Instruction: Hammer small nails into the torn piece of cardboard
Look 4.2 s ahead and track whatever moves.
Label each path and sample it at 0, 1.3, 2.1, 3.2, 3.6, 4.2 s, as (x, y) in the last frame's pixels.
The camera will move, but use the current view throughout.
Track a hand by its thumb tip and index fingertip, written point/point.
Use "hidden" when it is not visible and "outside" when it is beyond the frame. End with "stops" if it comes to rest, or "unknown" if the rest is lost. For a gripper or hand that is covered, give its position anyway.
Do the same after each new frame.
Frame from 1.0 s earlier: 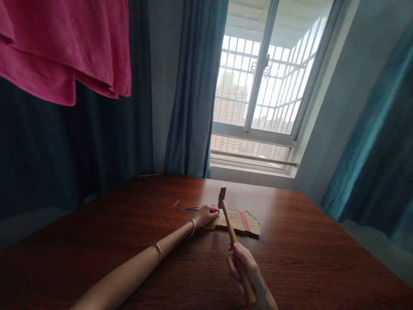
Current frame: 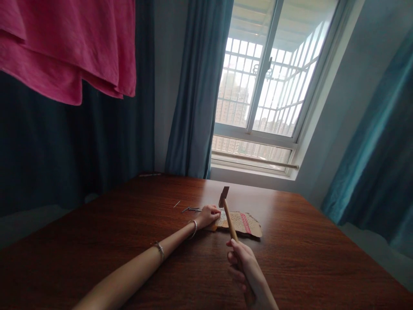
wooden-handled hammer: (233, 234) (231, 234) (231, 234) (283, 246) (281, 247) (280, 248)
right hand: (233, 239)/(229, 244) (237, 233)/(231, 243) (238, 234)/(231, 244) (281, 256)/(281, 251) stops

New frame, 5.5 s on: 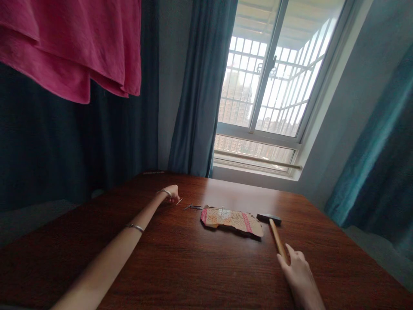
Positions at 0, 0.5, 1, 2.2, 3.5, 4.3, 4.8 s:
small metal nail: (179, 201) (180, 200) (203, 192) (230, 204) (225, 212) stops
left hand: (180, 203)/(176, 202) (180, 204)/(178, 202) (203, 192)/(203, 193) (220, 200)/(221, 201) (224, 212)/(225, 206) (227, 212)/(226, 210) (225, 211)/(224, 210)
right hand: (281, 254)/(285, 246) (252, 219)/(248, 215) (225, 201)/(222, 200) (231, 205)/(228, 207) (226, 213)/(224, 211) (225, 212)/(226, 209) (234, 206)/(234, 204)

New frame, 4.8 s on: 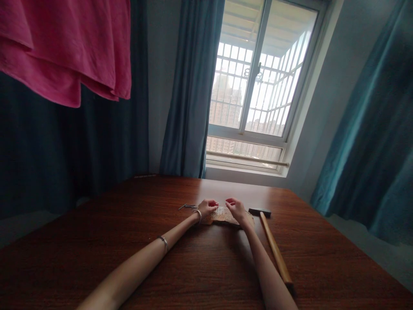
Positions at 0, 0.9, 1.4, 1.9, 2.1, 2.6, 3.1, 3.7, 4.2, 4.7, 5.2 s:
wooden-handled hammer: (273, 245) (275, 240) (246, 225) (240, 224) stops
right hand: (226, 202)/(227, 200) (277, 250)/(278, 255) (254, 236)/(250, 229) (244, 232)/(241, 224) stops

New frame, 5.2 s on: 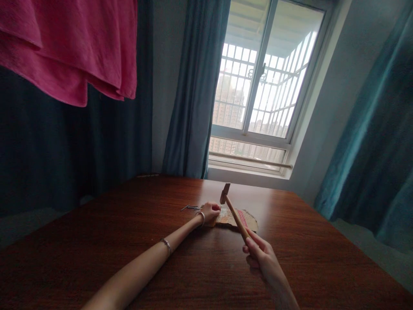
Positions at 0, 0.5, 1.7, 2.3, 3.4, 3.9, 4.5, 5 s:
wooden-handled hammer: (242, 229) (242, 229) (240, 230) (240, 231) (284, 243) (284, 246) stops
left hand: (220, 212)/(221, 212) (220, 212)/(220, 211) (220, 212)/(221, 212) (219, 212)/(221, 212) (222, 213)/(222, 204) (217, 225)/(218, 208) stops
right hand: (248, 239)/(244, 229) (248, 238)/(243, 228) (247, 238)/(243, 228) (246, 238)/(242, 229) (287, 257)/(288, 251) (288, 259)/(290, 254) (291, 262)/(291, 256) (289, 265)/(291, 257)

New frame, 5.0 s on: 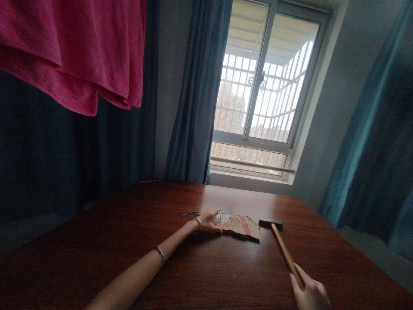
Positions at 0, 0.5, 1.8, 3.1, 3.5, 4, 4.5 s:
small metal nail: hidden (187, 212) (216, 203) (226, 214) stops
left hand: (220, 234)/(223, 211) (187, 210)/(187, 209) (216, 205)/(215, 206) (218, 210)/(223, 204) (219, 215)/(224, 210) (225, 214)/(226, 212) (228, 215)/(226, 214)
right hand: (295, 275)/(296, 267) (277, 249)/(277, 240) (228, 212)/(224, 211) (227, 211)/(225, 211) (227, 212)/(224, 211) (226, 216)/(223, 215) (227, 217)/(224, 218)

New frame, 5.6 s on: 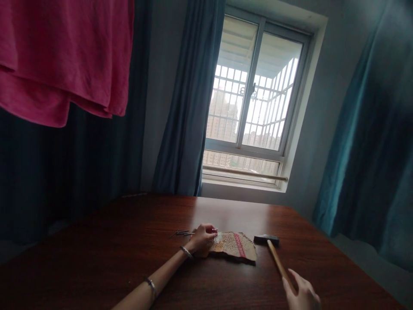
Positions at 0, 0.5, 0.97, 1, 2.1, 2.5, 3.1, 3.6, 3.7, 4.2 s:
wooden-handled hammer: (281, 268) (278, 266) (274, 263) (274, 263) (237, 256) stops

